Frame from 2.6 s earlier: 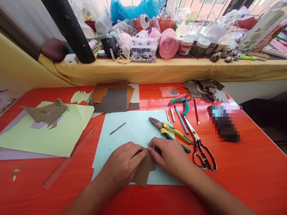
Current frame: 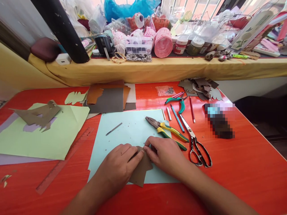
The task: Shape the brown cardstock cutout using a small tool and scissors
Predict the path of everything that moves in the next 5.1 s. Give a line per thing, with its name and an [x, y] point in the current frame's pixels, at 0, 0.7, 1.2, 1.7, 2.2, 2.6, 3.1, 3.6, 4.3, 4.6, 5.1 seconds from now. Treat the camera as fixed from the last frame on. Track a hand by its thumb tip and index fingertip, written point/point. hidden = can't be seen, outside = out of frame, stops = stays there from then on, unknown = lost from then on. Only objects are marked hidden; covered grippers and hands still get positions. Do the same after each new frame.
thin metal punch tool: [114, 129] [114, 129] [115, 128] [123, 135] [135, 146] [136, 146] [137, 147] [137, 147] [140, 148] [141, 149] [142, 150]
left hand: [133, 157]/[144, 151] [136, 157]/[144, 153] [115, 129]/[112, 128] [126, 132]/[126, 128] [140, 146]/[140, 147] [138, 146]/[141, 148] [139, 147]/[142, 150] [139, 147]/[144, 150] [140, 148]/[145, 151] [140, 148]/[146, 151] [140, 150]/[147, 151]

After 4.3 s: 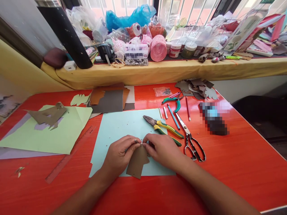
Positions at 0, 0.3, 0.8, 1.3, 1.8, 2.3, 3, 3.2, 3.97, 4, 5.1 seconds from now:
brown cardstock cutout: [137, 160] [137, 160] [138, 161] [139, 163] [137, 165] [138, 164] [137, 165] stops
yellow and green pliers: [160, 127] [160, 127] [160, 127] [159, 126] [157, 126] [177, 134] [155, 144] [152, 144] [149, 143] stops
right hand: [146, 144]/[145, 144] [146, 145]/[145, 145] [145, 144]/[145, 144] [161, 133]/[161, 123] [158, 135]/[158, 123] [184, 129]/[168, 133] [154, 157]/[147, 134] [153, 157]/[145, 134] [152, 155]/[140, 135] [153, 153]/[141, 133] [153, 153]/[143, 131]

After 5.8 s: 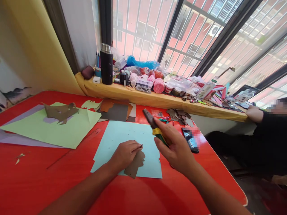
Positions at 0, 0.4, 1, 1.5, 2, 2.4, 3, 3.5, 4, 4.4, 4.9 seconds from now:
brown cardstock cutout: [135, 163] [134, 164] [135, 164] [136, 161] [137, 154] [136, 155] [136, 156] [137, 155] [138, 156] [139, 151] [142, 153]
thin metal punch tool: [140, 146] [140, 146] [138, 144] [136, 142] [132, 137] [133, 137] [132, 135] [131, 139] hidden hidden hidden
yellow and green pliers: [157, 130] [150, 147] [144, 149] [153, 139] [156, 137] stops
left hand: [140, 146]/[143, 151] [140, 146]/[143, 150] [139, 146]/[143, 150] [138, 144]/[138, 150] [136, 137]/[135, 138] [137, 136]/[136, 138] [134, 133]/[134, 136] [132, 139]/[133, 137] [137, 147]/[137, 149] [139, 142]/[137, 144] [140, 146]/[139, 147]
right hand: [154, 140]/[151, 122] [152, 152]/[148, 137] [147, 156]/[141, 138] [154, 143]/[151, 133] [142, 144]/[141, 140] [141, 144]/[140, 148] [141, 146]/[141, 150] [142, 145]/[141, 149] [142, 145]/[140, 149] [146, 142]/[145, 143] [143, 146]/[140, 146]

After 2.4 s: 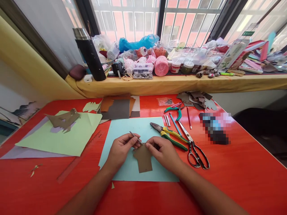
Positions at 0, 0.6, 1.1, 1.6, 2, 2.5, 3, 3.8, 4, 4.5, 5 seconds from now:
brown cardstock cutout: [143, 158] [143, 159] [144, 158] [145, 160] [145, 154] [149, 156] [148, 158] [150, 160] [150, 160] [147, 159] [146, 157]
left hand: [139, 137]/[141, 138] [135, 134]/[137, 136] [136, 139]/[138, 137] [142, 149]/[143, 151] [144, 144]/[142, 145] [146, 149]/[145, 149] [145, 151]/[148, 153] [146, 150]/[146, 151] [146, 152]/[148, 153] [150, 153]/[147, 157] [148, 150]/[146, 155]
right hand: [147, 145]/[147, 149] [148, 147]/[149, 151] [148, 146]/[148, 150] [148, 146]/[148, 151] [153, 141]/[152, 142] [150, 147]/[147, 147] [150, 150]/[149, 152] [149, 149]/[149, 151] [150, 151]/[150, 152] [150, 157]/[149, 156] [149, 153]/[148, 152]

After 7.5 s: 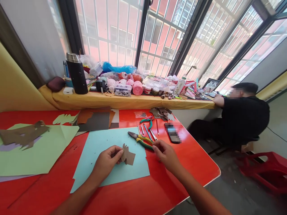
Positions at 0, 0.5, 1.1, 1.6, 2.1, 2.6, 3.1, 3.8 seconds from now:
brown cardstock cutout: [127, 155] [128, 155] [126, 153] [118, 148] [115, 145] [116, 145] [110, 139] [111, 139]
large metal scissors: [155, 138] [158, 144] [163, 151] [144, 157] [128, 155] [127, 157] [123, 145] [121, 150]
left hand: [125, 150]/[124, 154] [125, 151]/[124, 156] [123, 149]/[122, 154] [116, 142]/[117, 146] [113, 141]/[114, 143] [114, 140]/[115, 143] [107, 134]/[108, 137] [106, 134]/[108, 137]
right hand: [154, 145]/[153, 148] [160, 153]/[158, 147] [164, 154]/[162, 149] [146, 167]/[145, 151] [130, 173]/[130, 156] [132, 178]/[129, 158] [124, 158]/[124, 145] [125, 167]/[121, 152]

